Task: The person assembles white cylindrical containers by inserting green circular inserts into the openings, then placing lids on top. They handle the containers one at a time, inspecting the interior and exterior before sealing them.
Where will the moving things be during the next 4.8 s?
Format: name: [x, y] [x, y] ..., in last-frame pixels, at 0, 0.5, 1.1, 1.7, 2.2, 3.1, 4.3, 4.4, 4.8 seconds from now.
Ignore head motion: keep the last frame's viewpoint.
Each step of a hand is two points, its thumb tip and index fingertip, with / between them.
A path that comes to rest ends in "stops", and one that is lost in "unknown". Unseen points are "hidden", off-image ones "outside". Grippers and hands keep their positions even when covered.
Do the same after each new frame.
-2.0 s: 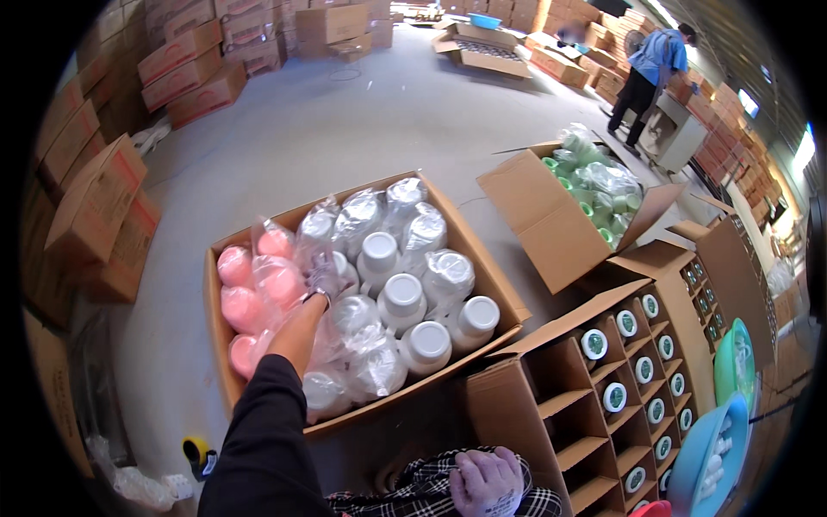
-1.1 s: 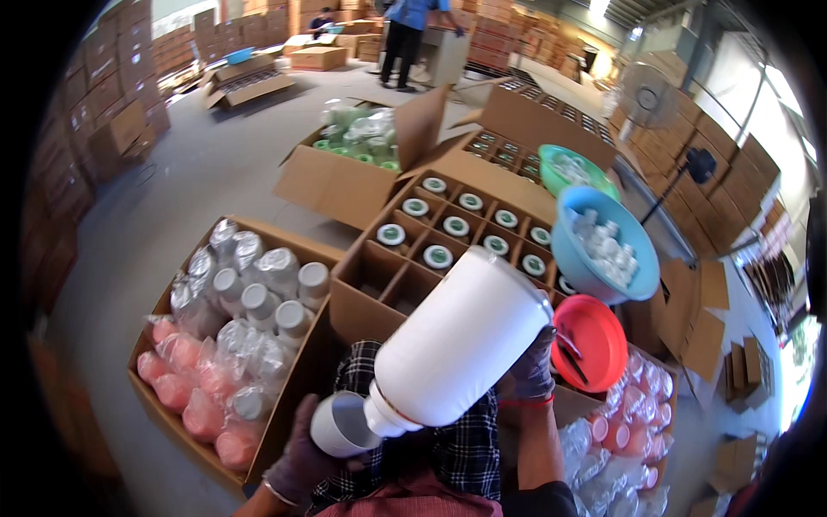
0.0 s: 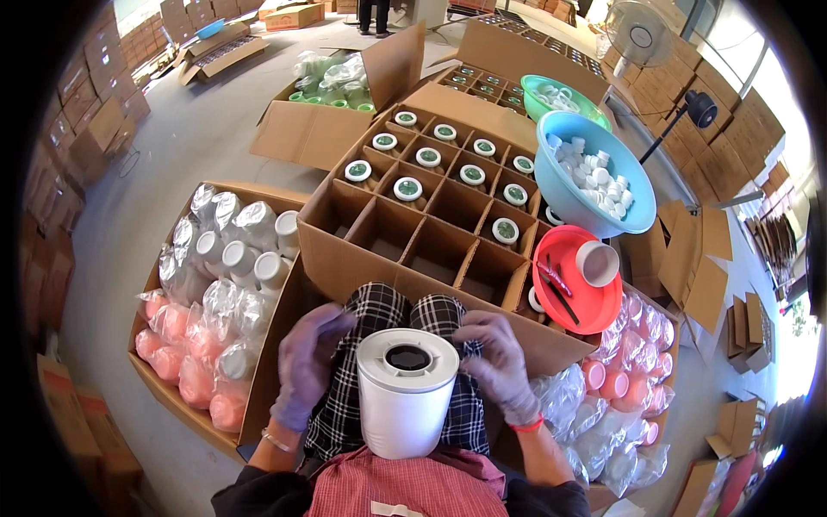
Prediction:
white thermos jug body: [406, 403] [406, 403] [405, 400] [324, 310] [323, 331] [355, 434] [362, 467] stops
round white base lid with black center: [407, 359] [407, 359] [448, 223] [456, 219] stops
thin dark scraping knife: [562, 301] [562, 301] [562, 301] [562, 301] [562, 301] [549, 282] [434, 428] [429, 426] [430, 420]
left hand: [317, 324]/[347, 310] [332, 373]/[342, 324] [407, 391]/[427, 361] [287, 325]/[281, 293] [274, 340]/[286, 313] [369, 417]/[384, 375] [401, 473]/[421, 423] [403, 475]/[419, 422] [409, 475]/[419, 420]
right hand: [450, 373]/[449, 347] [471, 367]/[476, 322] [481, 209]/[486, 217] [378, 361]/[382, 254] [362, 370]/[360, 275] [551, 293]/[552, 286] [461, 429]/[454, 420] [455, 431]/[453, 421] [462, 422]/[460, 417]

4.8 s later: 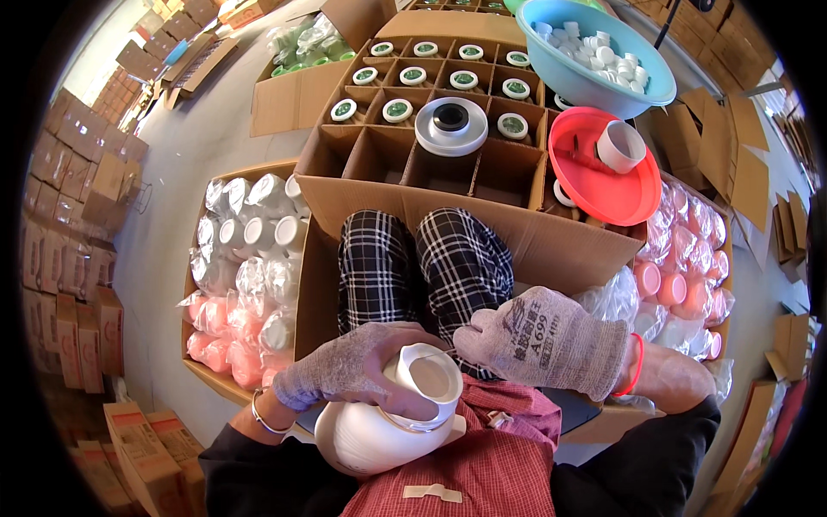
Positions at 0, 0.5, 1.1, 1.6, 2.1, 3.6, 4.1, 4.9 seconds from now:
white thermos jug body: [388, 415] [385, 422] [383, 424] [352, 437] [371, 434] [367, 433] [375, 437] [378, 441]
thin dark scraping knife: [448, 350] [449, 360] [444, 378] [441, 383] [436, 396] [459, 407] [464, 410] [458, 417]
left hand: [427, 419]/[442, 352] [428, 425]/[434, 361] [424, 430]/[432, 366] [398, 445]/[426, 394] [415, 436]/[430, 395] [403, 442]/[432, 402] [409, 450]/[437, 409] [427, 454]/[441, 411]
right hand: [487, 348]/[484, 342] [477, 368]/[477, 361] [480, 393]/[474, 381] [461, 391]/[451, 377] [459, 408]/[458, 393] [468, 414]/[458, 394] [472, 422]/[462, 393] [473, 424]/[467, 407]

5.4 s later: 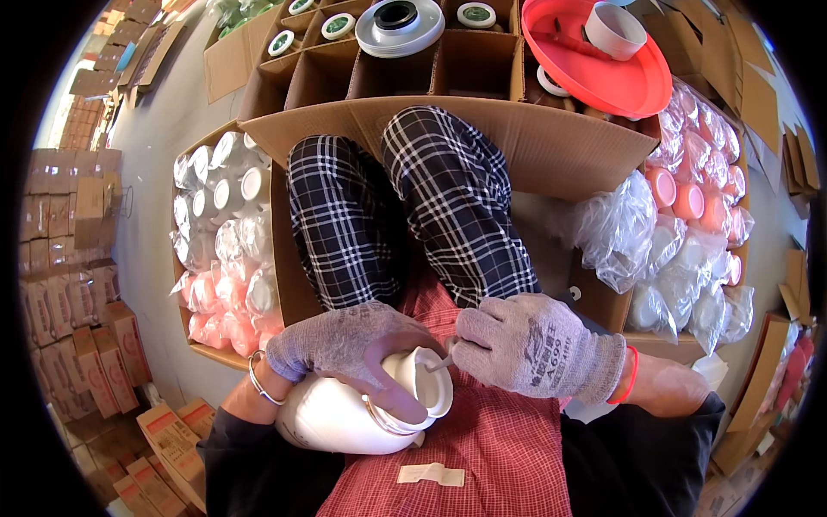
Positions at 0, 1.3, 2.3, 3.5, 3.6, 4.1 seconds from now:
thin dark scraping knife: [442, 363] [448, 368] [439, 362] [443, 366] [436, 357] [450, 384]
left hand: [409, 421]/[431, 355] [400, 405]/[420, 362] [403, 403]/[439, 356] [408, 402]/[439, 359] [412, 402]/[440, 366] [413, 418]/[447, 372]
right hand: [471, 358]/[468, 346] [476, 369]/[475, 355] [463, 380]/[466, 363] [471, 368]/[468, 352] [472, 366]/[461, 344] [477, 385]/[483, 370]

